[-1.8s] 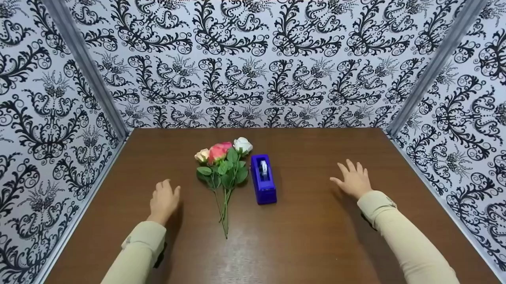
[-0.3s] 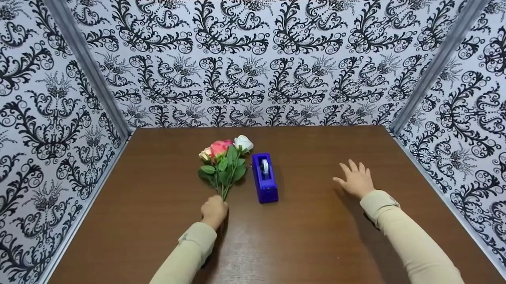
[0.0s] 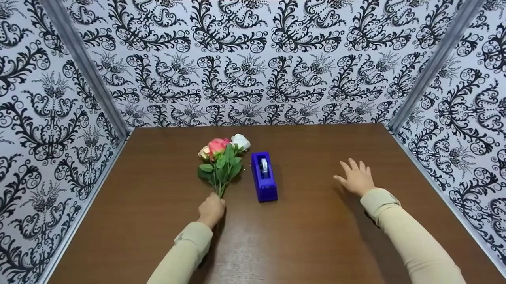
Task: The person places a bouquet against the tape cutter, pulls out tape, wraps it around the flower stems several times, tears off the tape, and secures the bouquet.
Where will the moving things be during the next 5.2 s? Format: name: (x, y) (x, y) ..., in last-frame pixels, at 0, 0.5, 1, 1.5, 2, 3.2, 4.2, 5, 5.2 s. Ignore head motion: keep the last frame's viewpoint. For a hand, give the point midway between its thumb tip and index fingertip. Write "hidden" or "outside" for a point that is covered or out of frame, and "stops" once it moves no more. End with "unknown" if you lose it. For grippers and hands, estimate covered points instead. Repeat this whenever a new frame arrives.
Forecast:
bouquet of artificial roses: (222, 166) (217, 159) (233, 141) (285, 164) (312, 217) (298, 218) stops
left hand: (220, 204) (217, 194) (219, 183) (248, 194) (265, 224) (253, 186) (266, 187) stops

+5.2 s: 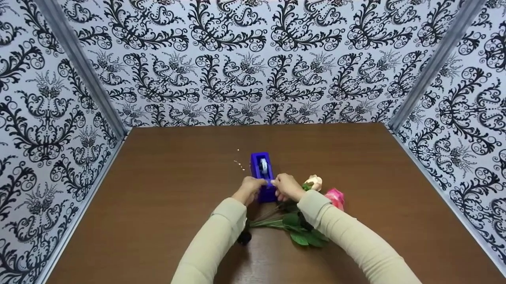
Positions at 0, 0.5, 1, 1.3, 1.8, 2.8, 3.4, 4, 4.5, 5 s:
bouquet of artificial roses: (296, 222) (296, 222) (296, 222) (296, 222) (299, 223) (311, 209) (311, 207) (314, 210) (315, 208) (316, 205)
strip of clear tape: (268, 182) (267, 181) (268, 184) (268, 197) (264, 202) stops
left hand: (266, 185) (267, 179) (275, 188) (280, 212) (263, 231) (261, 228) (264, 231) (259, 228) (262, 224) (265, 227)
right hand: (275, 187) (275, 187) (275, 189) (274, 188) (276, 189) (275, 226) (272, 223) stops

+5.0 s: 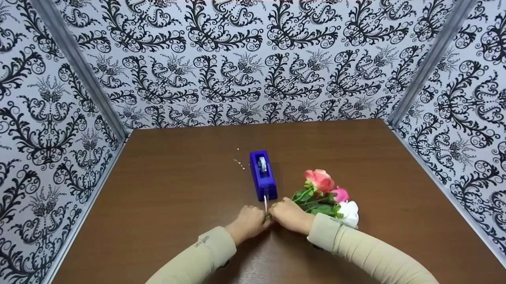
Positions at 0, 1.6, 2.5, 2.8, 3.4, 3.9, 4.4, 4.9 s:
strip of clear tape: (266, 203) (267, 200) (270, 200) (270, 199) (271, 198) (270, 195) stops
left hand: (266, 224) (266, 221) (273, 220) (273, 219) (275, 213) (274, 213) (273, 209) (272, 206)
right hand: (276, 219) (271, 230) (283, 208) (283, 207) (280, 205) (278, 202) stops

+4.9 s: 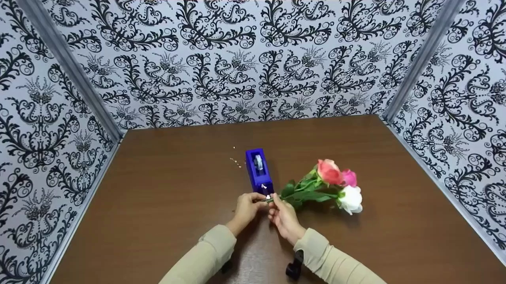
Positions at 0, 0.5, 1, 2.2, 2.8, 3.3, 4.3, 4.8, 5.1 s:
bouquet of artificial roses: (314, 190) (309, 183) (301, 170) (306, 173) (307, 175) (305, 173) (306, 175) stops
left hand: (269, 204) (265, 202) (267, 202) (266, 198) (263, 197) (263, 195) (262, 196) (263, 184) (261, 185)

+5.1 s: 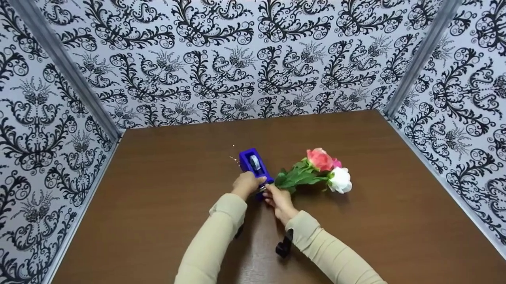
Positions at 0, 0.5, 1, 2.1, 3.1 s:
bouquet of artificial roses: (307, 175) (306, 173) (310, 179) (316, 155) (300, 148)
left hand: (261, 183) (264, 182) (266, 182) (278, 200) (280, 199)
right hand: (267, 188) (268, 189) (275, 196) (282, 184) (276, 186)

